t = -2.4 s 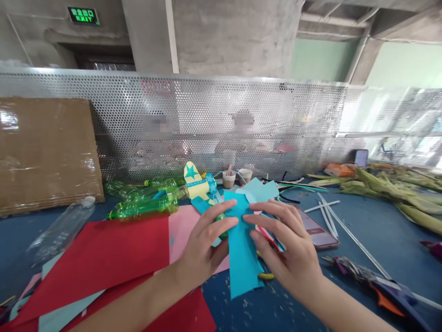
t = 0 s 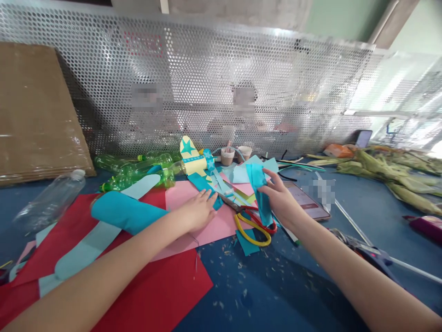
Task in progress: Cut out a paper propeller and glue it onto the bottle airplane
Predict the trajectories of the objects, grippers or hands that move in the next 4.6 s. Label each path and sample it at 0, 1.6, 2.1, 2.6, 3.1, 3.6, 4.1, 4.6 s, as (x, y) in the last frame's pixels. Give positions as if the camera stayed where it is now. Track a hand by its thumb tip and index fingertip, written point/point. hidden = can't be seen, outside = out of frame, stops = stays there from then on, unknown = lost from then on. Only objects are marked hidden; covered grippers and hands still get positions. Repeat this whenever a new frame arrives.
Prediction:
bright blue paper strip: (260, 189) (204, 177) stops
light blue paper sheet: (243, 172) (243, 172) (241, 172) (237, 173) (229, 226) (238, 242) (237, 313) (237, 287)
left hand: (215, 211)/(217, 197) (266, 271)/(263, 252) (264, 268)/(266, 252) (263, 266)/(267, 248) (211, 178)/(239, 196) (209, 223)/(210, 215) (196, 277)/(204, 233) outside/(193, 330)
right hand: (256, 188)/(259, 171) (219, 158)/(220, 156) (250, 178)/(250, 171) (245, 164)/(246, 159) (255, 205)/(246, 206) (268, 217)/(260, 220) outside (296, 327)/(297, 325)

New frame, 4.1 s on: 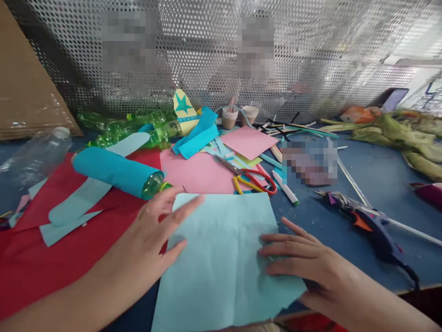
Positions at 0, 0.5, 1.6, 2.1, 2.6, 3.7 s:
light blue paper sheet: (224, 258) (226, 238) (227, 258) (238, 266) (250, 191) (216, 217)
left hand: (187, 230)/(195, 191) (180, 291)/(184, 270) unknown
right hand: (290, 280)/(263, 280) (279, 269)/(280, 267) (291, 298)/(280, 275) (270, 223)/(263, 202) (276, 252)/(265, 221) (276, 227)/(253, 229)

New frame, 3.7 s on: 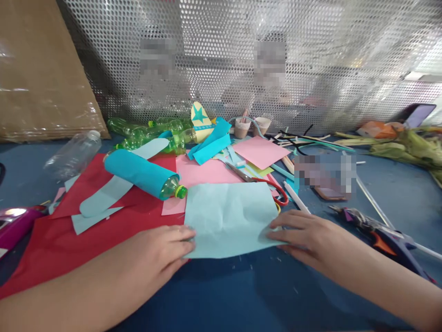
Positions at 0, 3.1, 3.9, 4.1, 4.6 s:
light blue paper sheet: (230, 219) (231, 219) (225, 194) stops
left hand: (186, 250)/(203, 250) (221, 283)/(218, 245) (200, 204)/(201, 201) (200, 201)/(201, 196) (202, 199)/(202, 205)
right hand: (289, 237)/(264, 238) (300, 264)/(258, 251) (261, 198)/(266, 199) (260, 199)/(271, 203) (265, 200)/(271, 200)

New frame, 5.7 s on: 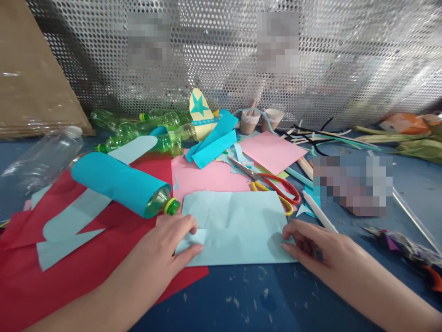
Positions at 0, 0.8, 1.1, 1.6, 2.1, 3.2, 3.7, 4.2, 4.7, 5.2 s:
light blue paper sheet: (236, 228) (234, 226) (235, 226) (235, 226) (236, 227) (234, 227) (233, 227) (233, 228) (231, 228) (254, 189)
left hand: (193, 240)/(191, 241) (208, 268)/(227, 272) (211, 279)/(228, 274) (208, 278)/(228, 273) (207, 277)/(227, 272) (213, 280)/(231, 276) unknown
right hand: (288, 242)/(283, 243) (289, 240)/(283, 242) (274, 278)/(250, 256) (249, 298)/(228, 266) (260, 295)/(238, 270) (297, 271)/(277, 243) (268, 276)/(248, 265) (281, 251)/(270, 249) (282, 235)/(291, 230) (323, 203)/(317, 185)

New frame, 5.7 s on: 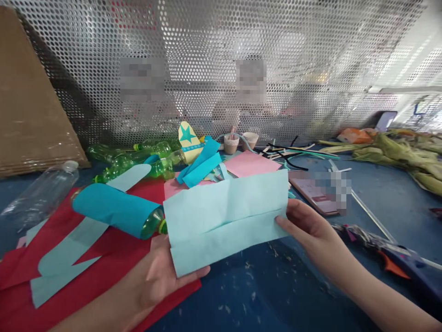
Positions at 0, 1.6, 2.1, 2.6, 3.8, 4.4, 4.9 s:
light blue paper sheet: (227, 219) (227, 258) (236, 242) (216, 205) (161, 163) (160, 162) (164, 161)
red and yellow scissors: (254, 194) (254, 194) (254, 194) (247, 196) (253, 217) stops
left hand: (202, 258)/(202, 226) (204, 270)/(214, 252) (243, 234)/(237, 223) (211, 199)/(213, 195) (163, 167)/(166, 160) (163, 166)/(163, 157) (167, 166)/(171, 160)
right hand: (275, 216)/(271, 208) (258, 247)/(256, 242) (273, 209)/(262, 217) (250, 207)/(251, 201) (314, 222)/(266, 275) (312, 221)/(274, 287) (313, 214)/(275, 279)

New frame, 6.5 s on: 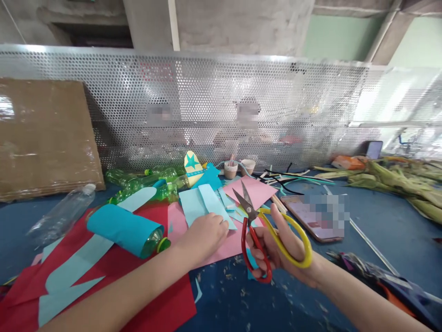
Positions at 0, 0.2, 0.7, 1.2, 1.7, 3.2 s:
light blue paper sheet: (205, 207) (198, 201) (195, 197) (195, 197) (196, 197) (206, 195)
red and yellow scissors: (254, 219) (252, 224) (248, 230) (249, 232) (252, 233) (247, 239)
left hand: (224, 230)/(223, 233) (210, 216)/(214, 218) (209, 203)/(211, 208) (209, 203)/(210, 207) (206, 211)/(215, 204) (211, 218)/(224, 205)
right hand: (267, 201)/(253, 247) (272, 206)/(245, 258) (264, 211)/(247, 270) (264, 212)/(248, 268) (271, 212)/(245, 265) (266, 226)/(244, 275)

